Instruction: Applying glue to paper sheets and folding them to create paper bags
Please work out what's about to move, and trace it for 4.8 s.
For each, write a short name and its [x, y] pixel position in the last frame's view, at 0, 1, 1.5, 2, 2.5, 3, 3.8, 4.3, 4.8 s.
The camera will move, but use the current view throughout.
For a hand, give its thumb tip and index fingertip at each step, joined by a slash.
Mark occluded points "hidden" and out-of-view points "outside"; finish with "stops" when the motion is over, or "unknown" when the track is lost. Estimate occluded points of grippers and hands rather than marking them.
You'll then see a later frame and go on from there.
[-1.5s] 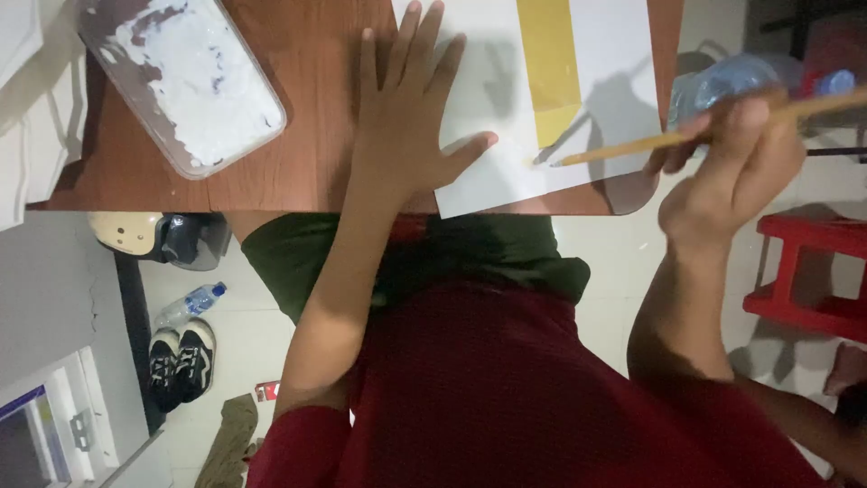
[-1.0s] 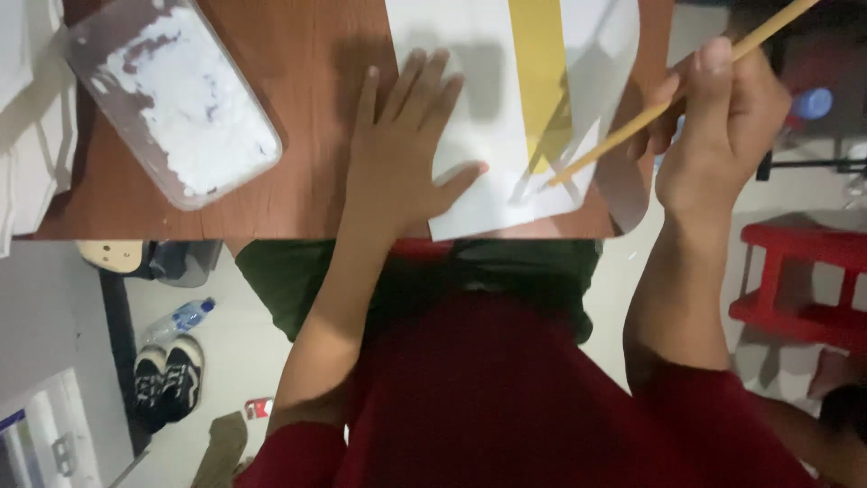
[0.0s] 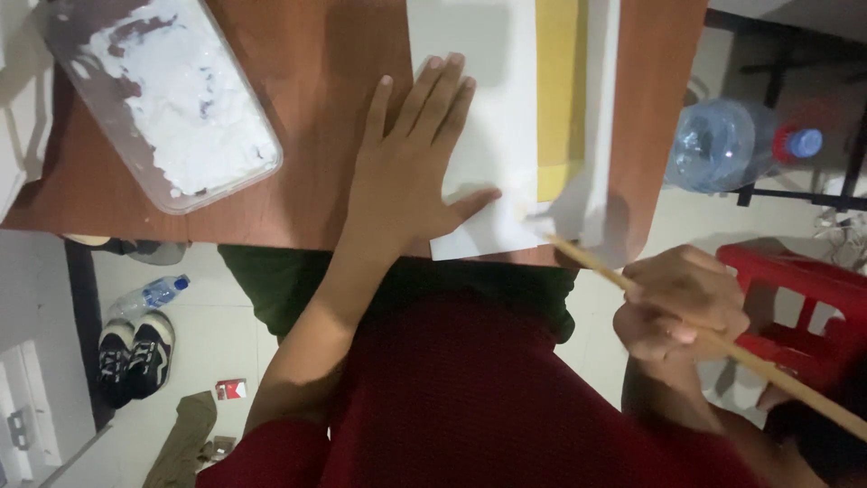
wooden glue brush: [704, 333] [704, 317] [712, 312] [631, 157] [218, 32] [182, 44] stops
white paper sheet (bag): [515, 125] [513, 127] [510, 128] [519, 131] [480, 213] [511, 115] [523, 138] [518, 135] [534, 130]
left hand: [501, 186]/[468, 80] [500, 187]/[470, 80] [501, 189]/[468, 83] [456, 171]/[466, 84] [447, 182]/[442, 136] [471, 165]/[466, 86] [510, 212]/[490, 102] [514, 196]/[502, 94] [517, 153]/[506, 47]
right hand: [678, 319]/[649, 297] [686, 324]/[653, 286] [706, 321]/[670, 282] [778, 217]/[729, 180] outside outside [590, 243]/[593, 224] [542, 244]/[540, 228] [637, 178]/[636, 105]

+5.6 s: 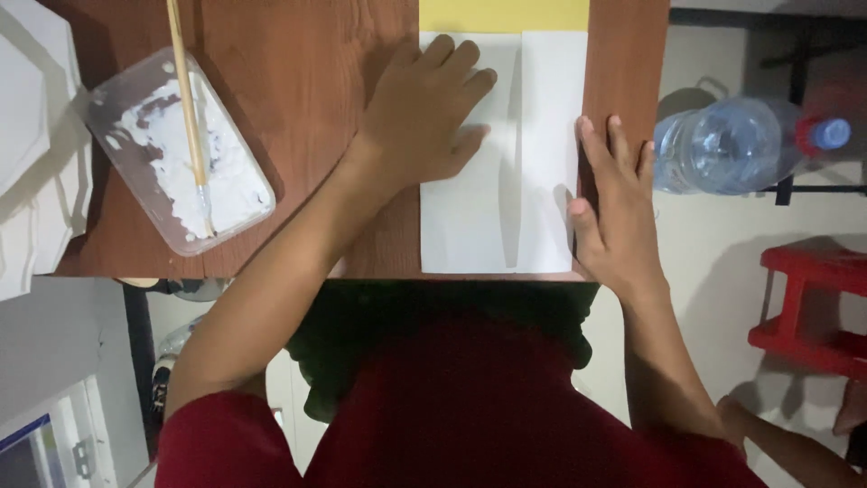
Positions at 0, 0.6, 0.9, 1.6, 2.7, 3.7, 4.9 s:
white paper sheet (bag): [501, 152] [511, 139] [516, 131] [513, 134] [509, 134] [503, 180] [492, 170]
left hand: [477, 124]/[485, 66] [513, 125]/[504, 48] [514, 126]/[506, 35] [496, 214]/[504, 42] [497, 208]/[504, 42] [460, 202]/[459, 142] [466, 208]/[451, 145]
right hand: [573, 195]/[585, 123] [534, 246]/[562, 218] [535, 249]/[564, 216] [548, 238]/[541, 237] [538, 236]/[524, 235] [586, 158]/[587, 139] [509, 165]/[507, 104]

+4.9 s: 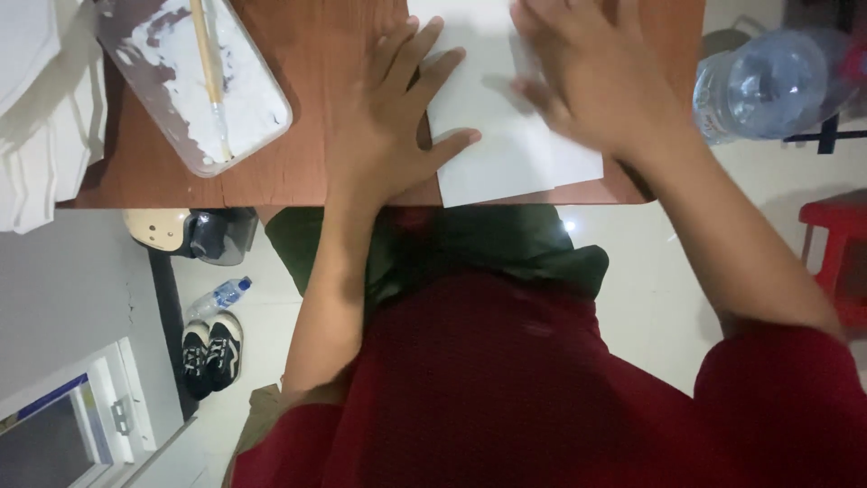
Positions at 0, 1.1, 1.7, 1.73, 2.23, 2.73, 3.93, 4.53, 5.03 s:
white paper sheet (bag): [504, 84] [489, 66] [478, 47] [477, 46] [473, 37] [465, 58] [456, 65] [458, 66] [464, 69]
left hand: [478, 129]/[461, 55] [472, 131]/[450, 48] [478, 191]/[484, 123] [478, 192]/[482, 124] [461, 133]/[470, 101] [439, 134]/[457, 63] [460, 67]/[456, 64] [493, 76]/[469, 65] [476, 26]/[438, 67]
right hand: [521, 78]/[518, 12] [471, 23]/outside outside outside outside outside [500, 87]/[498, 88] [495, 79]/[499, 85] [499, 73]/[502, 82]

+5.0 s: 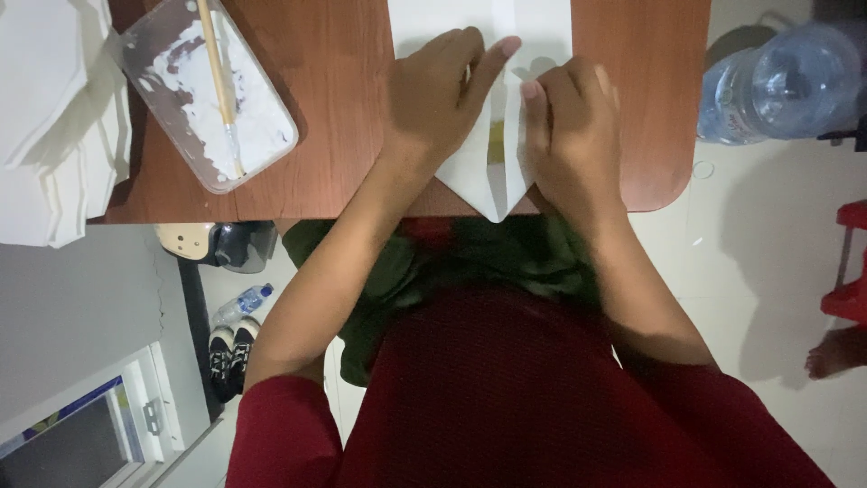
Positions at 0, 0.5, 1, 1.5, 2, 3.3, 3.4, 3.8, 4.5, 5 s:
white paper sheet (bag): [494, 84] [488, 83] [495, 84] [502, 88] [497, 88] [503, 80] [502, 76] [507, 73] [516, 77] [514, 79]
left hand: [508, 44]/[470, 82] [479, 49]/[454, 88] [496, 49]/[481, 60] [509, 75]/[510, 59] [509, 34]/[503, 40] [522, 55]/[530, 22] [516, 53]/[521, 20] [519, 38]/[515, 8] [505, 55]/[500, 54] [486, 113]/[507, 49]
right hand: [529, 86]/[531, 95] [527, 83]/[534, 97] [531, 89]/[529, 54] [546, 88]/[538, 46] [535, 77]/[534, 39] [538, 98]/[563, 51] [539, 98]/[563, 51] [541, 90]/[565, 42] [534, 52]/[534, 13] [531, 53]/[525, 25]

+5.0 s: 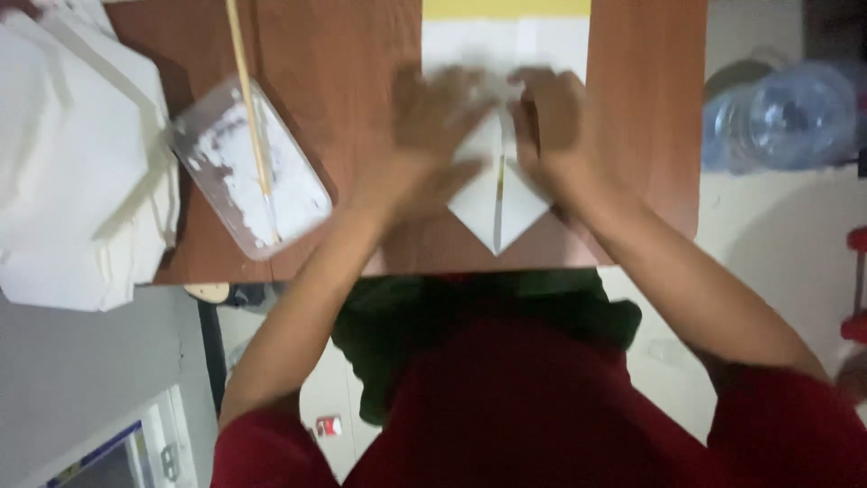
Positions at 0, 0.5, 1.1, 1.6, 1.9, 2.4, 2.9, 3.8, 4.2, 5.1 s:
wooden glue brush: [252, 115] [252, 115] [252, 115] [252, 115] [236, 79] [265, 137] [449, 31] [641, 175] [629, 124] [650, 30]
white paper sheet (bag): [503, 125] [498, 120] [484, 127] [495, 145] [506, 168] [486, 163] [473, 139] [484, 138] stops
left hand: [479, 154]/[494, 101] [472, 157]/[485, 99] [465, 167]/[477, 116] [470, 149]/[445, 133] [474, 149]/[452, 141] [468, 154]/[470, 113] [476, 195]/[470, 127] [469, 204]/[475, 115] [474, 206]/[478, 114] [475, 203]/[484, 115]
right hand: [516, 102]/[509, 80] [491, 244]/[479, 203] [518, 280]/[512, 270] [313, 55]/[339, 56] [234, 29]/[246, 22] [288, 118]/[301, 122] outside [550, 165]/[562, 170] [616, 131]/[613, 129] [616, 58]/[622, 35]

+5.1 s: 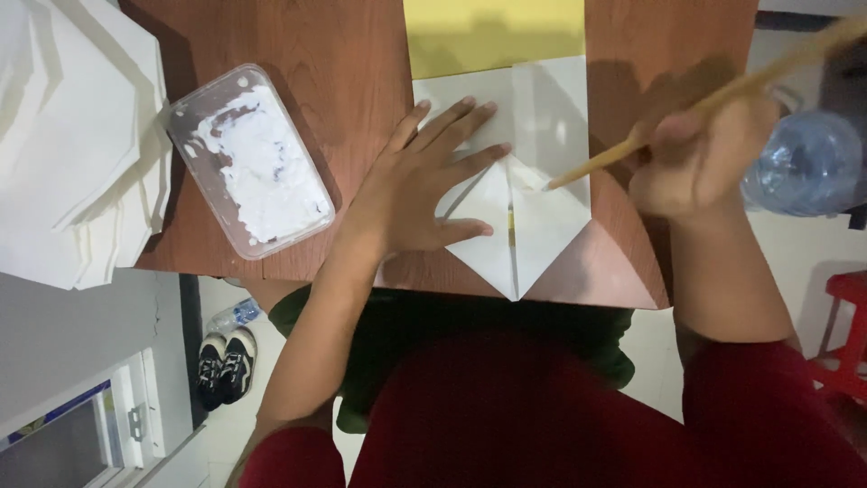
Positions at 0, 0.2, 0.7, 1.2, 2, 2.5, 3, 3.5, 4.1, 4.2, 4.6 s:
wooden glue brush: [704, 108] [679, 74] [695, 166] [688, 192] [695, 318] [686, 342] [682, 332] [689, 316] [681, 357] [696, 378] [661, 318]
white paper sheet (bag): [508, 169] [510, 169] [510, 170] [507, 171] [515, 154] stops
left hand: [485, 235]/[507, 147] [488, 235]/[508, 147] [487, 249]/[509, 146] [477, 247]/[505, 147] [474, 210]/[468, 175] [470, 208]/[465, 183] [472, 209]/[464, 180] [478, 211]/[467, 178] [478, 212]/[465, 179] [479, 212]/[466, 179] [472, 207]/[466, 182]
right hand: [655, 117]/[671, 102] [720, 41]/[678, 40] [661, 154]/[701, 116] [620, 173]/[611, 172] [696, 304]/[709, 292] [668, 319]/[666, 307] [671, 316]/[667, 302] [713, 302]/[706, 300] [669, 338]/[656, 315] [668, 346]/[648, 322] [648, 307]/[622, 283]

